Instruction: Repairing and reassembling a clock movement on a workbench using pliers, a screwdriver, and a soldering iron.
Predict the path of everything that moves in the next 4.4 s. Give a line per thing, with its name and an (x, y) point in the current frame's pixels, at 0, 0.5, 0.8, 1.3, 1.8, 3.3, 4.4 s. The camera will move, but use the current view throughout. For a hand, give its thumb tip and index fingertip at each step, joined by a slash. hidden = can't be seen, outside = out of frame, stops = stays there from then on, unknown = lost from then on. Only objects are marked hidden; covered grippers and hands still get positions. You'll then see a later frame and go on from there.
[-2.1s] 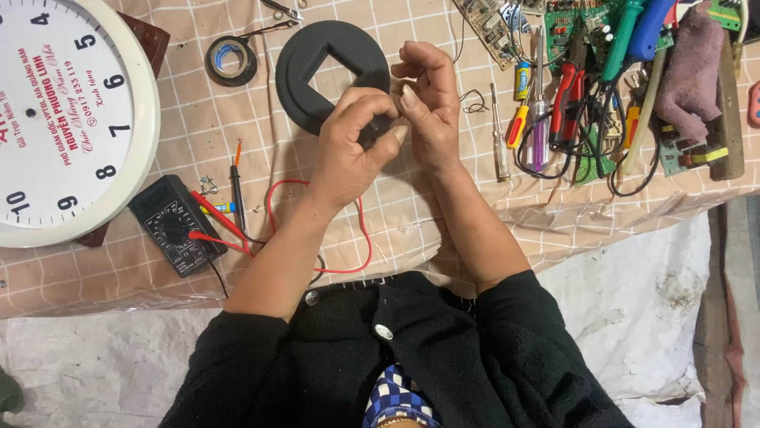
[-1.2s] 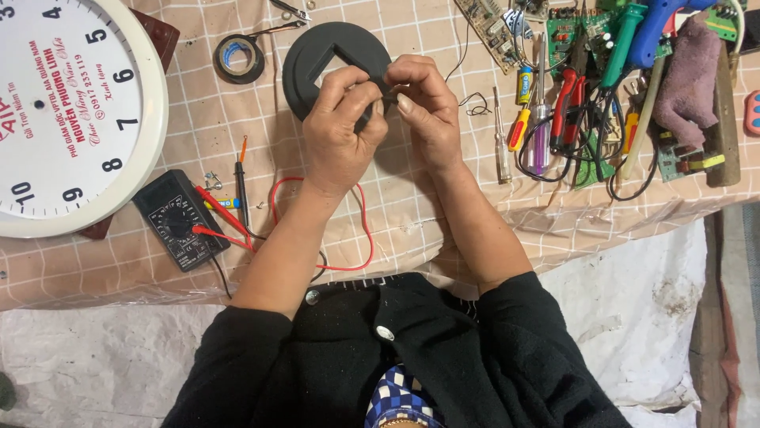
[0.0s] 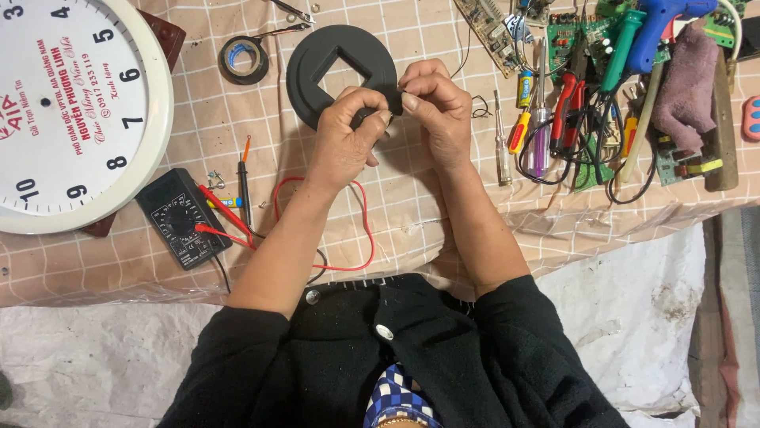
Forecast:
black square clock movement: (378, 107) (377, 104) (377, 110) (369, 109) (367, 115) (374, 118) (363, 115)
right hand: (405, 98)/(405, 98) (415, 92)/(400, 88) (398, 100)/(399, 97) (415, 86)/(416, 96) (391, 106)/(396, 115) (398, 109)/(401, 117) (389, 106)/(395, 115)

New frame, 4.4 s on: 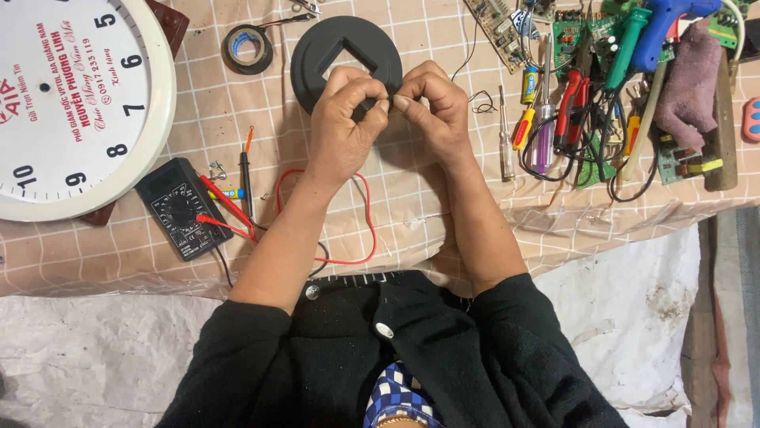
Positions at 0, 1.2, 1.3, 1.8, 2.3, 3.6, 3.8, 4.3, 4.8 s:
left hand: (384, 103)/(387, 103) (383, 109)/(385, 106) (383, 109)/(384, 106) (381, 104)/(384, 104) (383, 107)/(386, 106) (395, 110)/(388, 108) (392, 106)/(391, 108) (372, 89)/(375, 91) (376, 85)/(383, 90)

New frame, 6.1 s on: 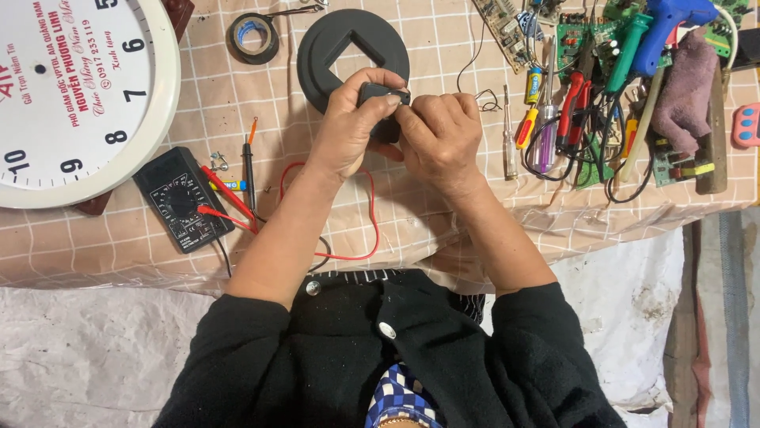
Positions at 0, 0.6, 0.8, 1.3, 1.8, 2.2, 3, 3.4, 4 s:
black square clock movement: (381, 111) (376, 105) (383, 106) (382, 108) (390, 113) (394, 119) (386, 111) (381, 108) (388, 121)
left hand: (395, 98)/(400, 89) (377, 82)/(383, 72) (371, 76)/(385, 72) (388, 104)/(392, 74) (384, 98)/(400, 68) (390, 90)/(407, 75) (373, 80)/(389, 77) (383, 105)/(388, 76) (390, 113)/(388, 93)
right hand: (417, 112)/(401, 111) (408, 118)/(394, 106) (425, 119)/(418, 111) (407, 101)/(410, 84) (399, 103)/(408, 77) (416, 79)/(418, 100) (400, 121)/(406, 74) (405, 98)/(403, 73) (407, 105)/(407, 88)

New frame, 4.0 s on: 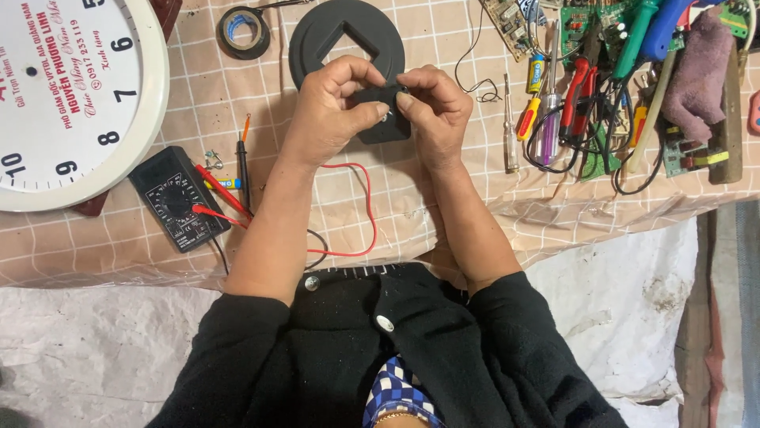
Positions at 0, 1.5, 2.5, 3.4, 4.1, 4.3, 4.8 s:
black square clock movement: (382, 115) (384, 111) (395, 92) (392, 101) (378, 90) stops
left hand: (384, 107)/(381, 86) (377, 101)/(385, 80) (390, 86)/(391, 62) (385, 99)/(385, 53) (374, 93)/(372, 94) (374, 93)/(372, 99) (375, 92)/(373, 86)
right hand: (402, 97)/(402, 80) (404, 95)/(398, 72) (416, 77)/(417, 58) (417, 88)/(423, 82) (398, 99)/(401, 94) (397, 99)/(401, 96) (404, 96)/(408, 90)

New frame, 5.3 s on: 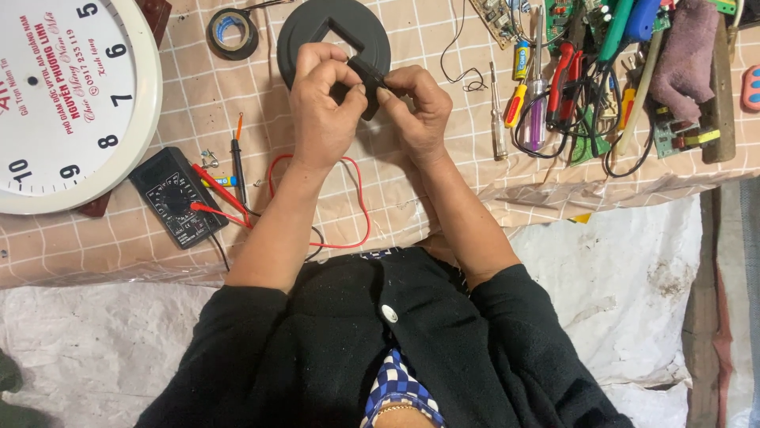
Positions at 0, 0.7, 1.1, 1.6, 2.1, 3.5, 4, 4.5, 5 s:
black square clock movement: (363, 86) (367, 97) (370, 99) (373, 99) (371, 92) (363, 74) (322, 58) (337, 72) (354, 70)
left hand: (359, 86)/(356, 91) (371, 88)/(343, 57) (366, 81)/(353, 54) (374, 83)/(360, 54) (355, 68)/(358, 56) (313, 54)/(382, 72) (286, 38)/(345, 27) (299, 38)/(368, 57) (314, 42)/(377, 50)
right hand: (383, 91)/(387, 87) (392, 90)/(395, 86) (395, 84)/(397, 77) (385, 97)/(394, 74) (392, 84)/(390, 60) (352, 97)/(369, 33) (375, 93)/(387, 45) (370, 92)/(366, 66) (345, 104)/(377, 61)

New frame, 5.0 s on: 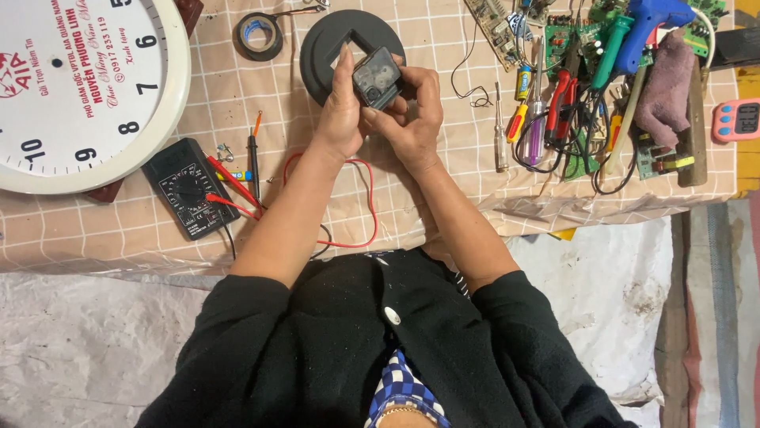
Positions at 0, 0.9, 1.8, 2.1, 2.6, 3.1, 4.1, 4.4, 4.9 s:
black square clock movement: (378, 78) (373, 81) (378, 83) (378, 83) (387, 83) (386, 80) (373, 75) (370, 70) (363, 67)
red and black handled pliers: (565, 89) (565, 89) (565, 89) (565, 89) (565, 89) (565, 89) (571, 80) (587, 80) (640, 87)
left hand: (345, 49)/(399, 62) (350, 56)/(392, 65) (344, 54)/(400, 74) (343, 56)/(398, 72) (364, 64)/(403, 63) (360, 65)/(398, 56) (339, 54)/(395, 59) (346, 58)/(387, 51) (333, 62)/(375, 46)
right hand: (367, 109)/(399, 72) (387, 96)/(396, 76) (387, 96)/(402, 89) (396, 93)/(400, 84) (387, 97)/(410, 77) (383, 95)/(403, 74) (546, 84)/(579, 92) (577, 90)/(613, 100) (647, 127)/(644, 65)

